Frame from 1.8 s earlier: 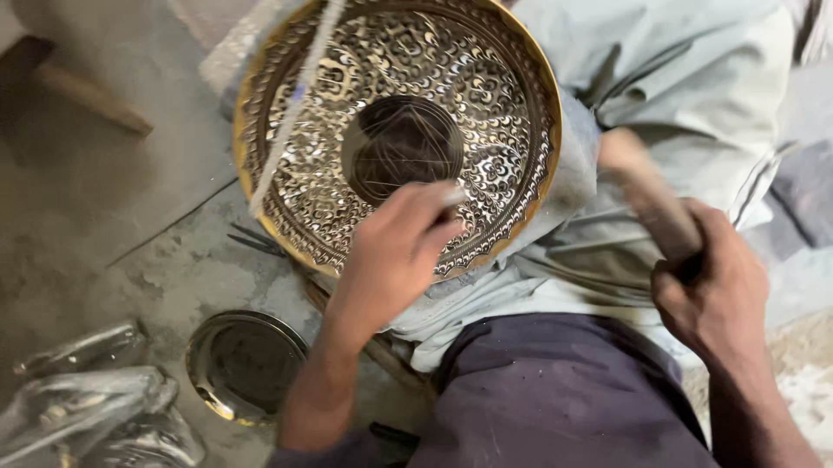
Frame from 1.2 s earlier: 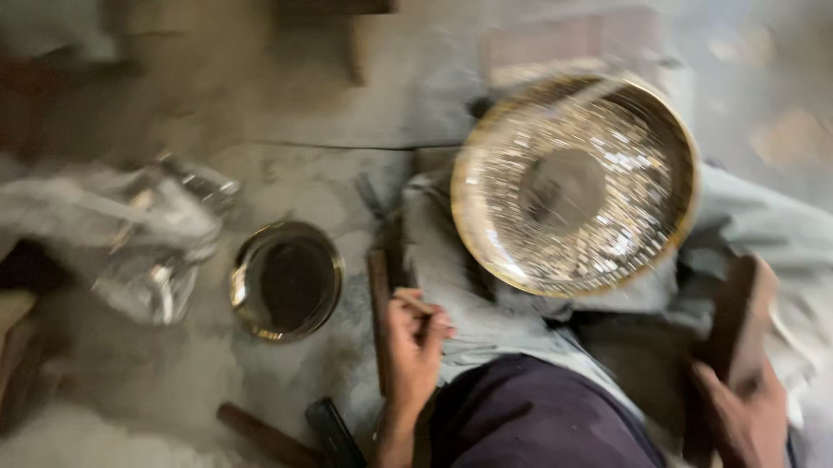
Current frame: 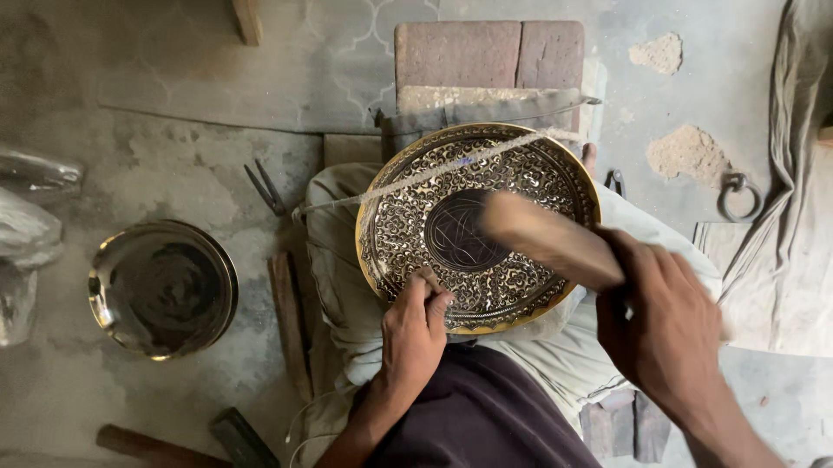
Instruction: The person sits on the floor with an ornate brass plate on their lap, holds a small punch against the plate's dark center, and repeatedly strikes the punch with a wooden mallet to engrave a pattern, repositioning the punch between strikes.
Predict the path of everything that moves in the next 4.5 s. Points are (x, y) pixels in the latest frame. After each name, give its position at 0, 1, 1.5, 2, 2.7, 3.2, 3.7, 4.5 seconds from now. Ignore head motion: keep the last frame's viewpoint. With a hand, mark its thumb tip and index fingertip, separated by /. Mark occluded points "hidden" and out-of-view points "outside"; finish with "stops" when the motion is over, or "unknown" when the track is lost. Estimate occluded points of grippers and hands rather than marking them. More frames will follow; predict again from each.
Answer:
wooden mallet stick: (601, 265) (611, 259) (566, 261) (596, 267) (602, 302) (675, 308) (656, 321) (642, 322)
small engraving punch: (428, 281) (429, 285) (430, 288) (432, 284) (431, 271) (509, 283) stops
left hand: (447, 291)/(435, 282) (448, 293)/(433, 284) (449, 294)/(433, 289) (449, 293)/(433, 290) (455, 288)/(443, 266) (509, 303)/(511, 279) stops
right hand: (607, 286)/(610, 230) (562, 266)/(533, 226) (558, 257)/(537, 225) (560, 256)/(545, 231) (611, 315)/(595, 254) (676, 329)/(683, 278) (653, 332)/(640, 281) (645, 334)/(653, 298)

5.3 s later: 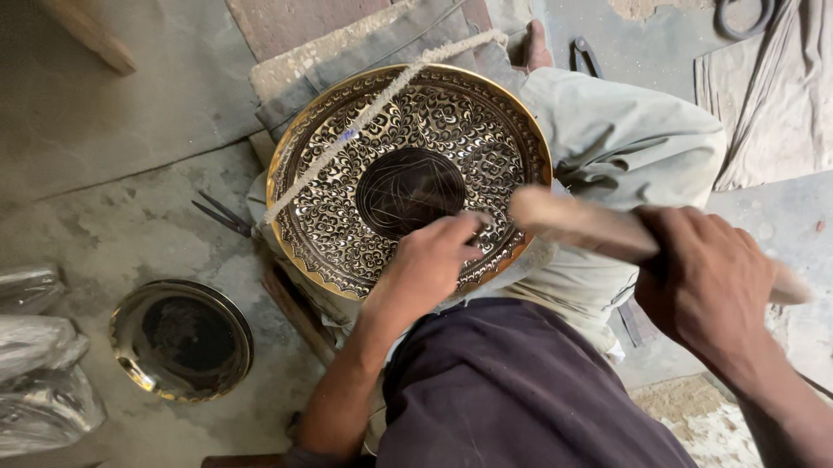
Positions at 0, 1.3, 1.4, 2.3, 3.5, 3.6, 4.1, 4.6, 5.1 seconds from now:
wooden mallet stick: (657, 244) (643, 235) (643, 232) (479, 160) (662, 152) (657, 124) (623, 127) (628, 133) (605, 150)
small engraving punch: (478, 224) (319, 319) (343, 297) (403, 227) (429, 188) (430, 190) (435, 185) (442, 184) (451, 187)
left hand: (476, 248)/(488, 222) (350, 317)/(332, 303) (373, 298)/(355, 285) (427, 235)/(407, 224) (453, 198)/(434, 186) (454, 199)/(435, 186) (457, 202)/(436, 179) (457, 203)/(442, 174) (461, 207)/(450, 172)
right hand: (655, 257)/(646, 215) (613, 238)/(641, 213) (613, 238)/(642, 213) (512, 188)/(487, 143) (649, 179)/(675, 121) (649, 154)/(676, 100) (639, 133)/(591, 100) (607, 158)/(588, 108) (614, 169)/(598, 130)

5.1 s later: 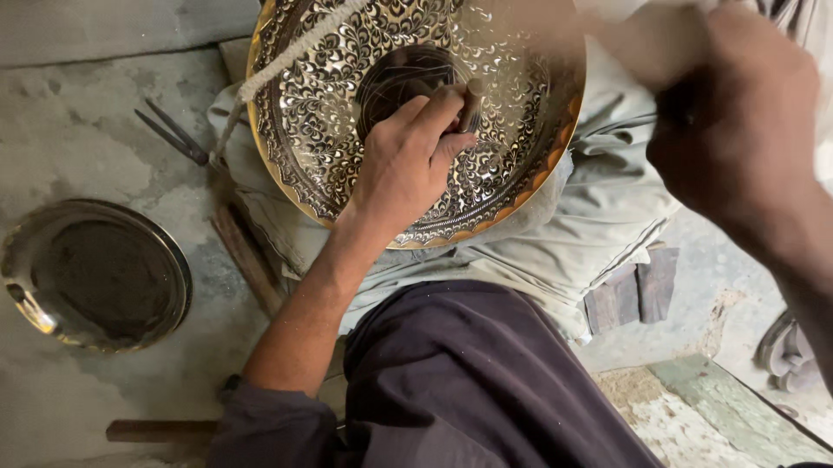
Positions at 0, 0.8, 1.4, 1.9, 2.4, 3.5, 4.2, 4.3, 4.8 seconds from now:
wooden mallet stick: (670, 58) (671, 85) (700, 120) (637, 168) (672, 191) (626, 253) (623, 253) (623, 252) (703, 140)
small engraving punch: (469, 107) (475, 119) (484, 124) (485, 132) (493, 140) (284, 200) (343, 226) (360, 200) (435, 99)
left hand: (474, 135)/(473, 84) (474, 144)/(481, 104) (470, 150)/(480, 114) (464, 153)/(486, 121) (458, 154)/(485, 126) (329, 206)/(306, 197) (377, 240)/(352, 213) (392, 211)/(372, 186) (461, 109)/(439, 80)
right hand: (668, 90)/(675, 23) (634, 131)/(646, 58) (645, 147)/(664, 114) (634, 187)/(655, 157) (611, 235)/(649, 171) (598, 247)/(621, 234) (595, 244)/(617, 233) (594, 244)/(615, 235) (657, 181)/(720, 99)

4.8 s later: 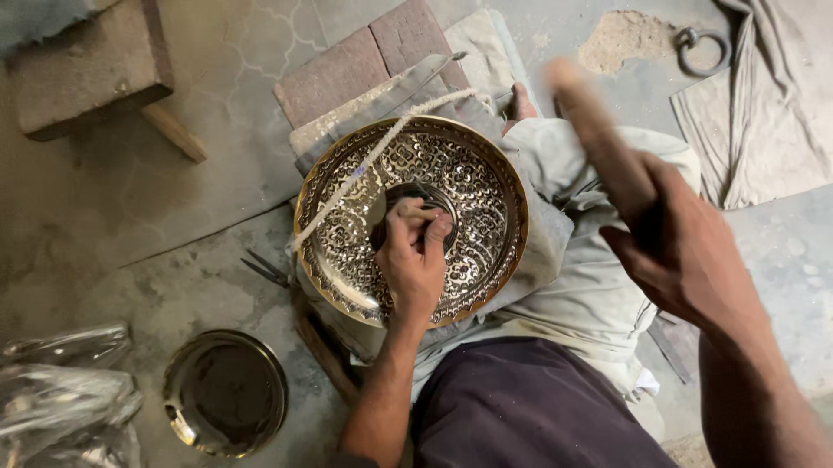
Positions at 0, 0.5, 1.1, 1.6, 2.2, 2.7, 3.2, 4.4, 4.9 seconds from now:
wooden mallet stick: (631, 195) (522, 171) (579, 166) (549, 175) (564, 183) (549, 185) (552, 207) (572, 202) (585, 206)
small engraving punch: (423, 214) (425, 228) (430, 220) (431, 226) (432, 227) (432, 230) (433, 239) (447, 237) (449, 237)
left hand: (443, 217)/(424, 201) (449, 218)/(437, 213) (450, 220)/(438, 216) (450, 226)/(438, 219) (449, 231)/(434, 220) (448, 237)/(435, 227) (448, 241)/(436, 223) (453, 251)/(446, 225) (447, 254)/(448, 226)
right hand: (607, 233)/(631, 163) (543, 161)/(510, 118) (563, 174)/(515, 132) (562, 189)/(508, 141) (587, 205)/(529, 151) (587, 208)/(534, 154) (590, 216)/(542, 168) (575, 227)/(570, 173) (581, 236)/(568, 185)

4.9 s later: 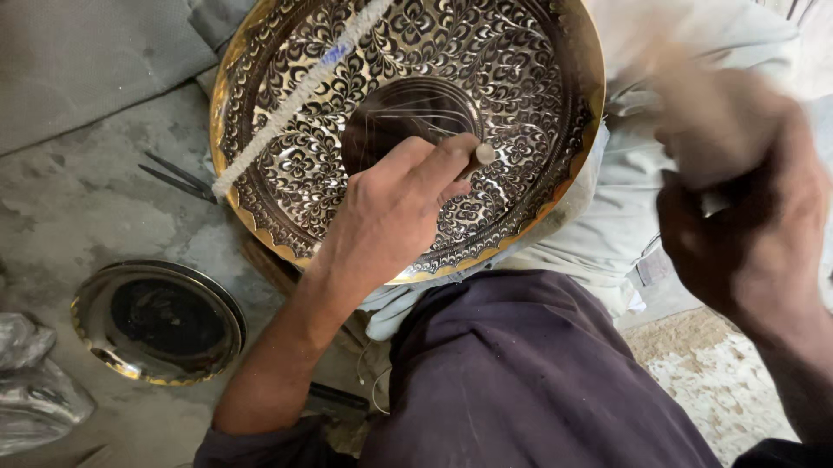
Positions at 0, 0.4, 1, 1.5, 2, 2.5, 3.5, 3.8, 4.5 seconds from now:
wooden mallet stick: (716, 130) (711, 149) (697, 185) (650, 227) (613, 250) (674, 205) (674, 212) (672, 207) (812, 14)
small engraving punch: (475, 160) (479, 162) (483, 168) (490, 174) (497, 180) (209, 218) (286, 253) (339, 282) (459, 88)
left hand: (469, 184)/(478, 145) (459, 183)/(482, 145) (436, 180)/(485, 145) (433, 182)/(483, 157) (439, 183)/(489, 169) (263, 217)/(221, 198) (314, 253)/(296, 243) (378, 272)/(364, 268) (504, 97)/(472, 81)
right hand: (679, 172)/(711, 92) (671, 192)/(699, 127) (651, 238)/(677, 172) (630, 261)/(670, 186) (607, 283)/(644, 222) (640, 210)/(660, 208) (643, 209)/(663, 193) (639, 209)/(659, 192) (821, 59)/outside

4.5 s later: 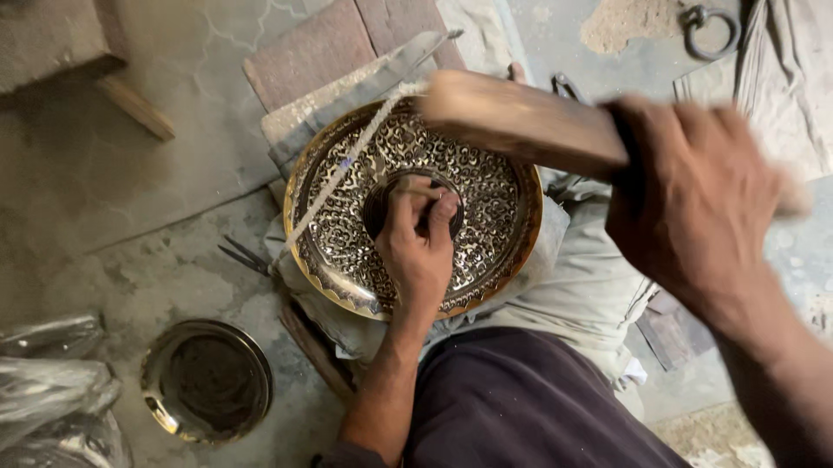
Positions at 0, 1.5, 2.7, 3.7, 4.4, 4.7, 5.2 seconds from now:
wooden mallet stick: (612, 144) (570, 109) (579, 111) (614, 132) (607, 163) (613, 178) (649, 185)
small engraving punch: (422, 191) (431, 199) (437, 206) (445, 212) (453, 217) (454, 220) (458, 224)
left hand: (451, 196)/(431, 187) (453, 202)/(437, 202) (457, 212)/(440, 199) (455, 221)/(446, 201) (460, 232)/(452, 198) (458, 232)/(452, 203) (457, 237)/(456, 207)
right hand: (634, 168)/(622, 107) (592, 136)/(542, 85) (584, 145)/(546, 97) (598, 167)/(575, 132) (609, 192)/(594, 158) (614, 190)/(598, 161) (624, 223)/(606, 185)

